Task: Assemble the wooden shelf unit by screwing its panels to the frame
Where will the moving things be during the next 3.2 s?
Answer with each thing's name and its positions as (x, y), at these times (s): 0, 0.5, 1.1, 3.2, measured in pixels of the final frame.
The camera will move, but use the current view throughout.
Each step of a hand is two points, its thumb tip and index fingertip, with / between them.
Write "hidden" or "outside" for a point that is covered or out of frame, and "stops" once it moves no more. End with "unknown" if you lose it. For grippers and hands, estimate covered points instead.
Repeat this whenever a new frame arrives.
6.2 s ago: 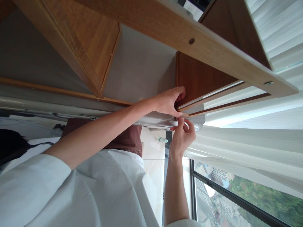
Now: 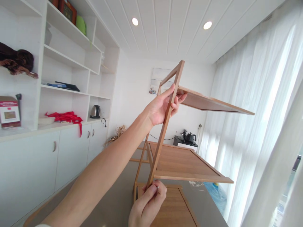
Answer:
wooden shelf unit with three panels: (179, 161) (178, 156) (162, 149) (178, 175)
left hand: (174, 85)/(183, 89) (129, 94)/(140, 90) (97, 116)/(111, 109) (96, 183)/(99, 181)
right hand: (154, 188)/(153, 184) (157, 189)/(154, 185) (149, 192)/(147, 186) outside

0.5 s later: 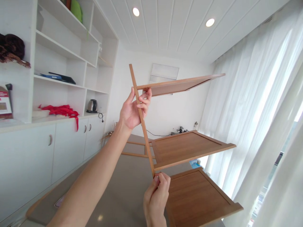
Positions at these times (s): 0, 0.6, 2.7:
wooden shelf unit with three panels: (179, 149) (164, 143) (176, 168)
left hand: (134, 89)/(144, 86) (100, 110)/(113, 104) (98, 175)/(101, 172)
right hand: (158, 179)/(155, 175) (149, 181)/(147, 176) (163, 225)/(157, 219)

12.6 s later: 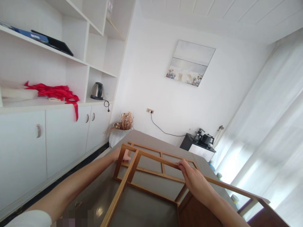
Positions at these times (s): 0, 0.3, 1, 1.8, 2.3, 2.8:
wooden shelf unit with three panels: (189, 199) (186, 201) (181, 202) stops
ladder-shaped wooden side frame: hidden (162, 150) (170, 118) hidden outside outside
right hand: (181, 166)/(179, 170) (181, 167)/(179, 170) (218, 159)/(211, 158) unknown

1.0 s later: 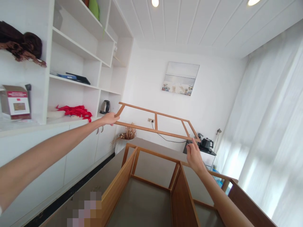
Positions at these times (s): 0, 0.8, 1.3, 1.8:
ladder-shaped wooden side frame: (156, 122) outside outside outside
left hand: (121, 118)/(117, 120) outside/(21, 212) outside outside

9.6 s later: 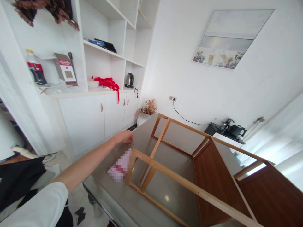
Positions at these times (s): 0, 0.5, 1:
ladder-shaped wooden side frame: hidden outside (220, 224)
small metal screw: (131, 141) (133, 118) hidden
left hand: (131, 143)/(131, 143) (132, 120)/(132, 119) unknown

